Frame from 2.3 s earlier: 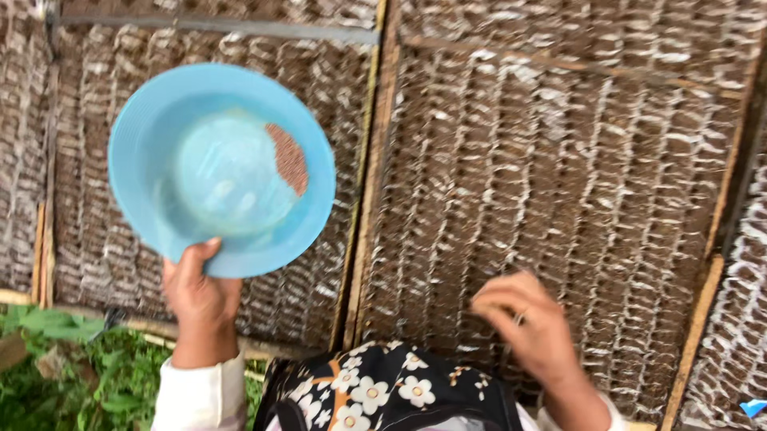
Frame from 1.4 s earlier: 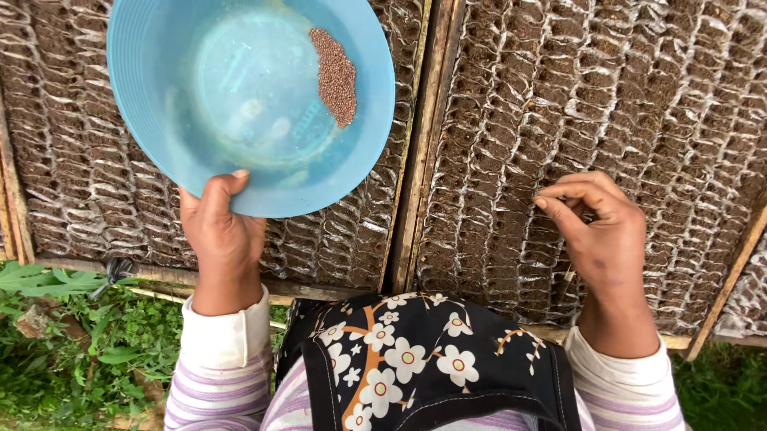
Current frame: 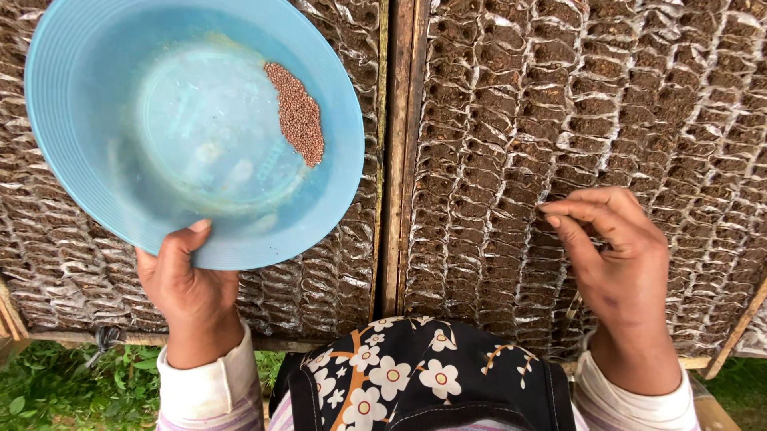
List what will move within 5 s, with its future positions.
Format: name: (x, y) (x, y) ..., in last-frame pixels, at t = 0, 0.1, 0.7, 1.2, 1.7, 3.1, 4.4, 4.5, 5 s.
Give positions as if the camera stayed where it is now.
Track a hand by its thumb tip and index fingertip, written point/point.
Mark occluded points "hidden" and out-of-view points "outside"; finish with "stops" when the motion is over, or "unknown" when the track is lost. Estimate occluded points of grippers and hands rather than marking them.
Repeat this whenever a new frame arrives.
blue plastic bowl with seeds: (195, 120) (196, 120) (206, 120) (212, 124) (224, 124) (305, 162) (249, 141) (306, 156) (358, 197)
left hand: (200, 232)/(148, 195) (199, 232)/(149, 195) (207, 233)/(157, 192) (213, 232)/(162, 190) (220, 231)/(176, 195) (271, 254)/(233, 200) (227, 248)/(192, 205) (272, 250)/(230, 193) (308, 269)/(306, 222)
right hand: (550, 224)/(550, 213) (551, 223)/(551, 211) (483, 241)/(488, 225) (463, 239)/(475, 229) (472, 226)/(478, 215) (492, 199)/(503, 194) (490, 178)/(491, 177) (461, 206)/(471, 192) (400, 231)/(403, 221)

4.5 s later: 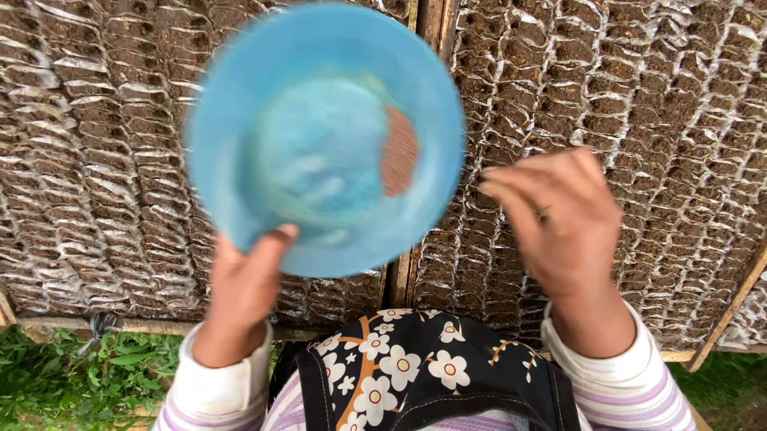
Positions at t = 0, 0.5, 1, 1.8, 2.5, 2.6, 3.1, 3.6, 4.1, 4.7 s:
blue plastic bowl with seeds: (326, 141) (378, 184) (377, 214) (247, 136) (243, 131) (243, 132) (235, 131) (233, 129) (234, 127) (345, 158)
left hand: (289, 235)/(247, 175) (327, 254)/(324, 207) (319, 272)/(321, 235) (226, 241)/(190, 197) (227, 241)/(188, 194) (227, 241)/(188, 194) (223, 237)/(183, 197) (219, 239)/(181, 195) (224, 230)/(178, 183) (303, 243)/(274, 185)
right hand: (482, 195)/(493, 182) (424, 217)/(427, 207) (400, 255)/(414, 239) (509, 156)/(508, 162) (510, 148)/(508, 163) (521, 141)/(515, 158) (504, 151)/(516, 149) (510, 138)/(526, 138) (506, 130)/(533, 115) (424, 203)/(439, 159)

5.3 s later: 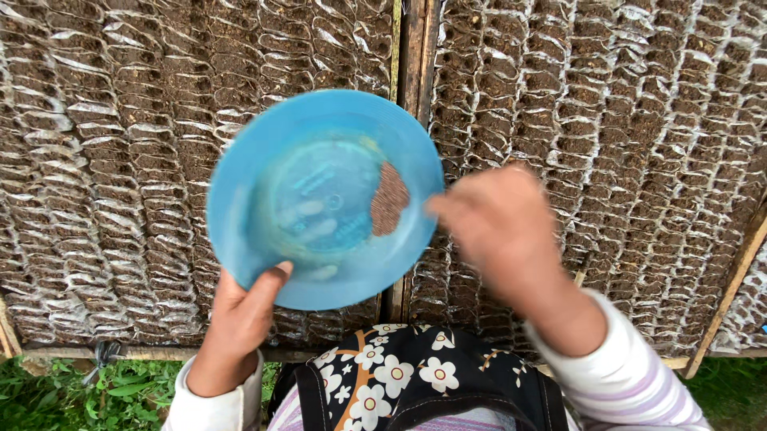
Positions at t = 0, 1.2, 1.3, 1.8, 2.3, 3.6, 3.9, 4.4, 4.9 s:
blue plastic bowl with seeds: (325, 199) (236, 157) (246, 157) (269, 162) (271, 163) (292, 169) stops
left hand: (286, 272)/(267, 222) (226, 248)/(184, 207) (235, 249)/(194, 206) (248, 250)/(210, 203) (249, 250)/(219, 206) (268, 251)/(239, 212) stops
right hand: (427, 198)/(455, 249) (485, 111)/(502, 95) (489, 107)/(504, 91) (510, 126)/(496, 117) (516, 117)/(509, 109) (498, 82)/(503, 80) (506, 62)/(507, 58) (544, 45)/(524, 36) (555, 26)/(541, 48)

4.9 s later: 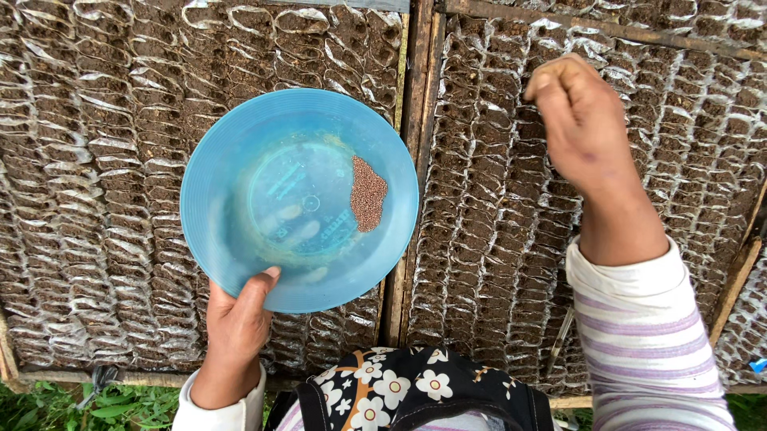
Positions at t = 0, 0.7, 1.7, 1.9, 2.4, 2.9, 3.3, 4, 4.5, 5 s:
blue plastic bowl with seeds: (300, 200) (319, 203) (349, 212) (352, 215) (337, 206) (332, 202) (326, 201) (343, 206) (347, 211) (341, 207)
left hand: (272, 278)/(248, 244) (288, 278)/(265, 242) (310, 282)/(299, 242) (313, 281)/(305, 241) (303, 276)/(283, 235) (297, 276)/(275, 235) (293, 275)/(272, 236) (308, 276)/(292, 236) (309, 279)/(297, 241) (305, 277)/(288, 236)
right hand: (544, 86)/(532, 103) (518, 86)/(525, 82) (411, 221)/(405, 213) (414, 232)/(401, 224) (496, 111)/(502, 111) (500, 90)/(502, 87) (507, 75)/(510, 74) (408, 225)/(405, 188) (395, 231)/(400, 218) (513, 27)/(525, 32)

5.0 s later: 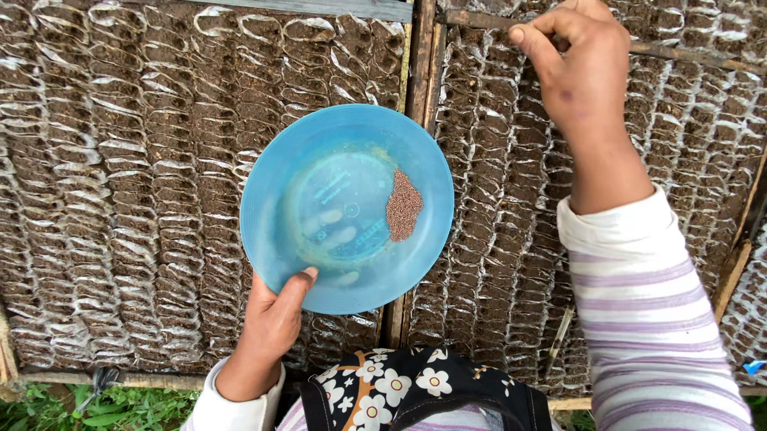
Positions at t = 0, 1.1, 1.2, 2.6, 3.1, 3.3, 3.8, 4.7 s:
blue plastic bowl with seeds: (346, 208) (290, 189) (276, 187) (241, 181) (246, 183) (246, 184) (248, 183) (252, 184)
small wooden stick: (560, 335) (560, 335) (560, 335) (658, 51) (607, 33) (601, 35) (590, 35) (616, 15)
left hand: (311, 276)/(294, 237) (262, 269)/(230, 234) (255, 269)/(219, 232) (230, 269)/(178, 223) (237, 267)/(188, 227) (236, 267)/(190, 226) (240, 267)/(195, 228) (241, 266)/(202, 227)
right hand: (514, 36)/(525, 41) (650, 135)/(683, 150) (639, 205)/(655, 209) (621, 58)/(634, 51) (580, 45)/(590, 34) (576, 46)/(583, 34) (565, 46)/(575, 33) (598, 19)/(601, 18)

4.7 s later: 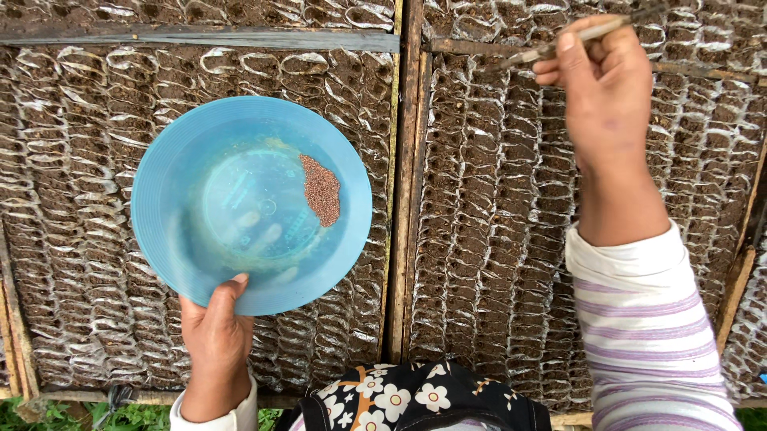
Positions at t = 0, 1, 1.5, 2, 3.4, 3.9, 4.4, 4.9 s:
blue plastic bowl with seeds: (251, 206) (255, 205) (260, 207) (305, 218) (344, 228) (343, 218) stops
small wooden stick: (578, 38) (579, 47) (578, 49) (583, 184) hidden hidden (550, 204) (550, 204)
left hand: (240, 285)/(205, 248) (244, 285)/(208, 246) (247, 286)/(210, 246) (280, 292)/(253, 257) (314, 293)/(294, 247) (313, 283)/(300, 246) stops
right hand: (564, 42)/(567, 40) (590, 33)/(585, 54) (547, 51)/(556, 49) (576, 195)/(590, 150) (456, 145)/(461, 149) (458, 79)/(457, 73) (406, 221)/(402, 211) (395, 232)/(396, 220)

